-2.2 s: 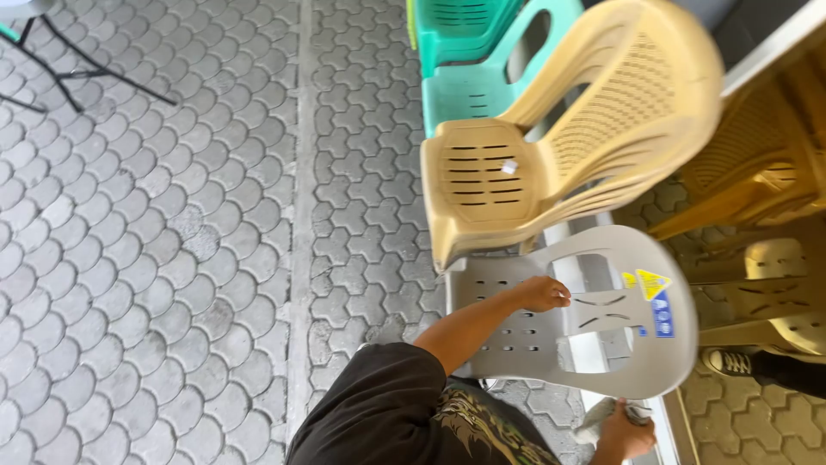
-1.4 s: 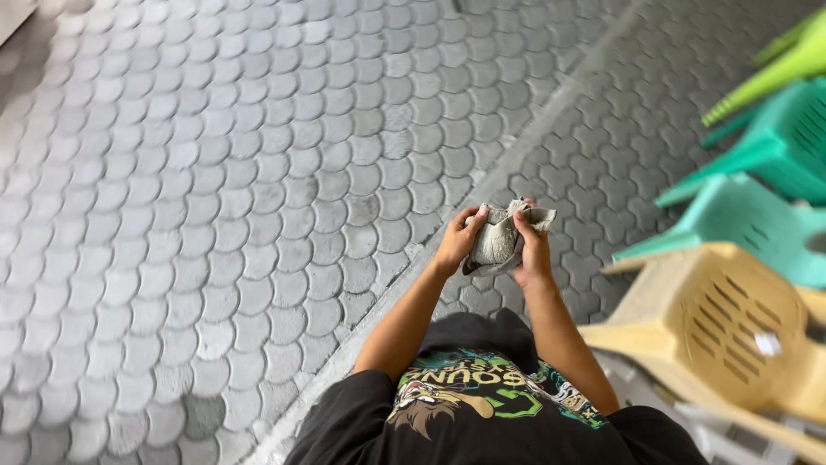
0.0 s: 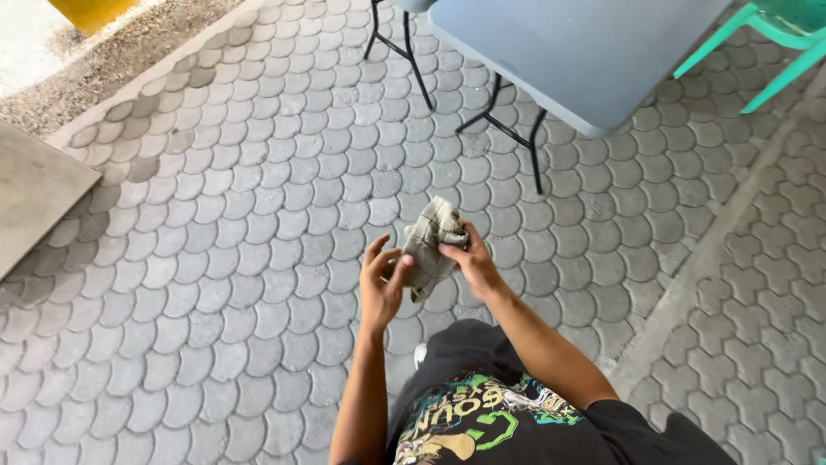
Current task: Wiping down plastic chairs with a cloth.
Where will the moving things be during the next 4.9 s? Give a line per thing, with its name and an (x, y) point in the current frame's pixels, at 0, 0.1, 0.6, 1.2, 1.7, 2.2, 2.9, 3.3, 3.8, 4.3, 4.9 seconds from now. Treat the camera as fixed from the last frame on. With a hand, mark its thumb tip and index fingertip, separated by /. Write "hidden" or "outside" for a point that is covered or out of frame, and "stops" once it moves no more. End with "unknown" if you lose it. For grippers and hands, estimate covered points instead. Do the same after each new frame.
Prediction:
grey cleaning cloth: (431, 243) (416, 213) (343, 62) outside outside outside outside outside outside outside outside
left hand: (413, 258)/(409, 253) (406, 229)/(392, 215) (343, 61)/(340, 68) outside outside outside outside outside outside outside outside
right hand: (436, 245)/(447, 220) (420, 215)/(432, 195) (343, 55)/(344, 45) outside outside outside outside outside outside outside outside

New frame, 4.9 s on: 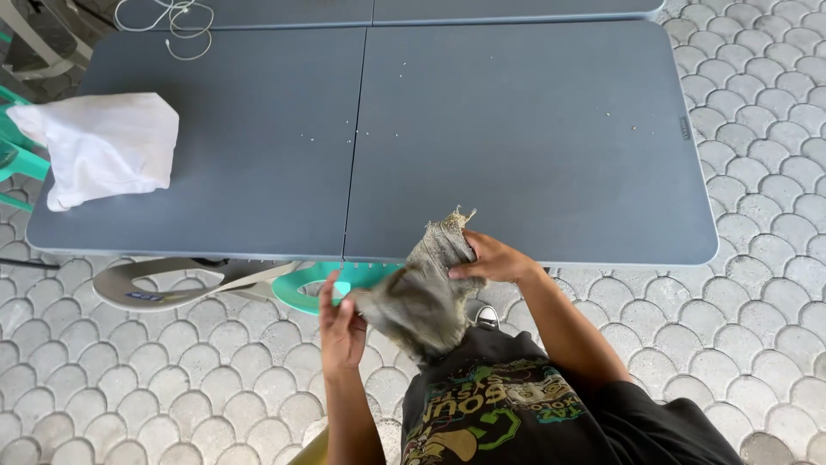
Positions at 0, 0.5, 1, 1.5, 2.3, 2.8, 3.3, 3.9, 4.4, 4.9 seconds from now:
grey cleaning cloth: (421, 292) (408, 270) (378, 314) (372, 323) (386, 259) (367, 317) (373, 292) (385, 271) (365, 289) (401, 315)
teal plastic chair: (323, 285) (323, 285) (323, 285) (323, 285) (323, 285) (323, 285) (323, 285) (323, 285) (349, 276) (371, 291)
left hand: (342, 302)/(330, 280) (347, 310)/(304, 278) (314, 344)/(301, 316) (295, 370)/(287, 348) (419, 284)/(389, 262) (349, 306)/(347, 293) (346, 297)/(321, 289) (355, 260)/(337, 256) (338, 285)/(331, 295) (369, 320)/(350, 318)
right hand: (450, 276)/(449, 246) (454, 261)/(449, 192) (432, 285)/(406, 252) (436, 281)/(438, 273) (407, 308)/(395, 269) (395, 326)/(380, 300) (392, 288)/(378, 262) (404, 269)/(399, 252) (364, 309)/(349, 283) (419, 329)/(390, 311)

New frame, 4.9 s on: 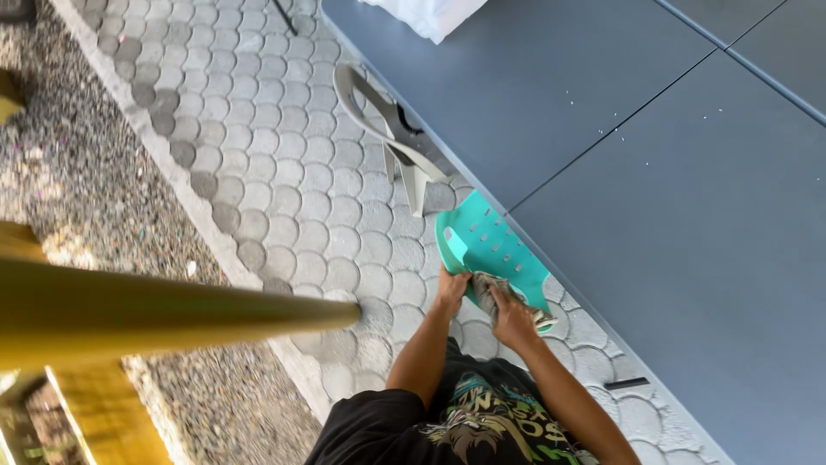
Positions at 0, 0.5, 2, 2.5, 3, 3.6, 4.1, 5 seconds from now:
grey cleaning cloth: (497, 296) (480, 393) (465, 404) (410, 406) (442, 365) (366, 400) (396, 445) outside
teal plastic chair: (483, 254) (487, 332) (396, 422) (389, 418) (384, 420) (379, 425) (372, 431) (374, 440)
left hand: (473, 274)/(460, 258) (458, 371)/(443, 352) outside/(325, 454) outside/(323, 457) outside/(325, 457) outside/(320, 456) outside/(323, 451) outside/(319, 455)
right hand: (498, 319)/(492, 284) (485, 426)/(479, 382) (483, 424)/(472, 410) (420, 429)/(402, 405) (442, 382)/(441, 360) (369, 419)/(369, 402) outside/(392, 452) outside

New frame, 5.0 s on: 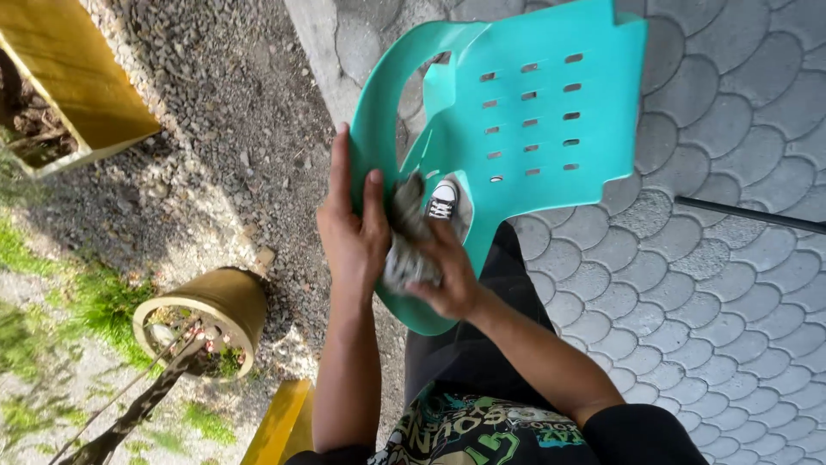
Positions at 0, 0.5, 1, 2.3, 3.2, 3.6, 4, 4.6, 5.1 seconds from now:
grey cleaning cloth: (409, 239) (575, 142) (555, 182) (568, 158) (527, 217) (616, 151) (595, 159) (538, 144) (596, 151)
teal plastic chair: (471, 149) (432, 151) (406, 164) (375, 170) (409, 140) (438, 106) (445, 147) (442, 143) (418, 122)
left hand: (377, 176)/(340, 130) (258, 165)/(209, 146) (304, 171)/(251, 163) (415, 168)/(408, 168) (513, 217)/(496, 179) (466, 199)/(502, 164) (489, 239)/(503, 202) (489, 110)/(451, 104) (455, 95)/(425, 93)
right hand: (399, 289)/(396, 245) (563, 148)/(587, 139) (517, 189)/(547, 160) (563, 164)/(572, 165) (492, 223)/(523, 204) (575, 175)/(608, 122) (550, 194)/(582, 140) (509, 184)/(520, 159) (577, 180)/(586, 157)

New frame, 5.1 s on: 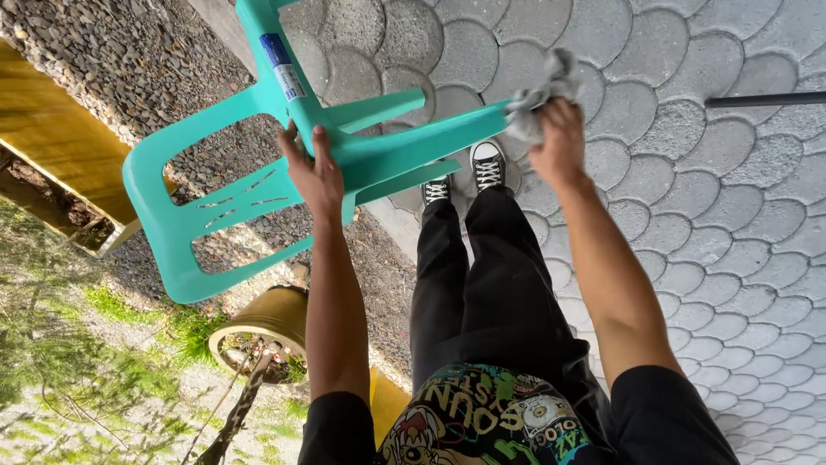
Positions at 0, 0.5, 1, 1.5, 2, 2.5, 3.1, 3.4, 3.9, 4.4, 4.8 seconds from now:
grey cleaning cloth: (539, 101) (409, 174) (460, 138) (522, 141) (453, 132) (221, 222) (437, 110) (400, 105) (314, 229) (433, 103) (345, 284)
teal plastic chair: (299, 155) (293, 145) (309, 146) (338, 168) (313, 226) (300, 256) (312, 240) (317, 235) (313, 230) (281, 231) (278, 253)
left hand: (320, 118)/(302, 120) (338, 127)/(334, 130) (414, 181)/(402, 159) (186, 236)/(78, 252) (207, 295)/(197, 299) (198, 307)/(180, 277) (202, 298)/(181, 271) (225, 298)/(200, 270) (192, 290)/(179, 252) (166, 283)/(160, 248) (156, 296)/(153, 262)
right hand: (530, 138)/(528, 112) (411, 213)/(393, 187) (453, 184)/(449, 151) (501, 188)/(498, 157) (430, 162)/(426, 124) (231, 284)/(224, 248) (459, 126)/(437, 93) (403, 104)/(422, 82) (302, 277)/(292, 270) (436, 146)/(410, 125) (341, 307)/(342, 292)

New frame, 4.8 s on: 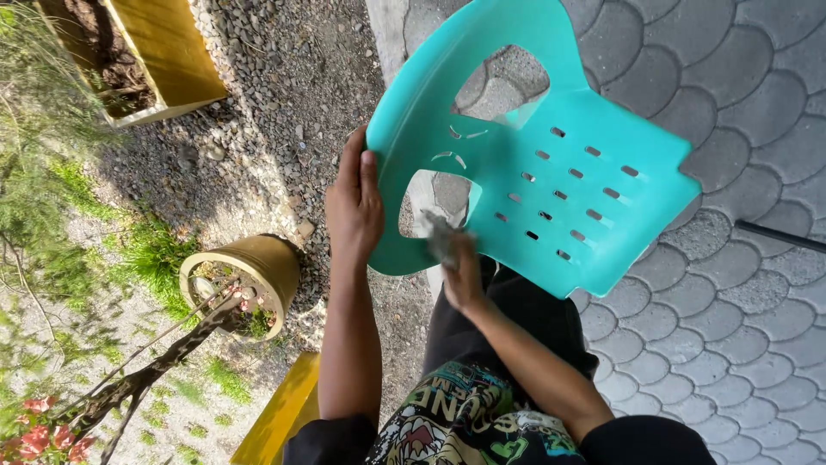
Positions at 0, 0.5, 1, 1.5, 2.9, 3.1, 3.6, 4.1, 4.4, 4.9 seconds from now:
grey cleaning cloth: (443, 238) (500, 15) (593, 86) (576, 208) outside outside hidden hidden hidden hidden
teal plastic chair: (506, 161) (507, 161) (515, 157) (532, 181) outside outside hidden hidden hidden hidden
left hand: (366, 154)/(367, 123) (364, 161)/(352, 129) (359, 168)/(341, 139) (387, 163)/(374, 141) outside unknown
right hand: (435, 257)/(432, 245) (465, 76)/(480, 34) (580, 127)/(579, 102) (585, 250)/(568, 233) outside outside unknown

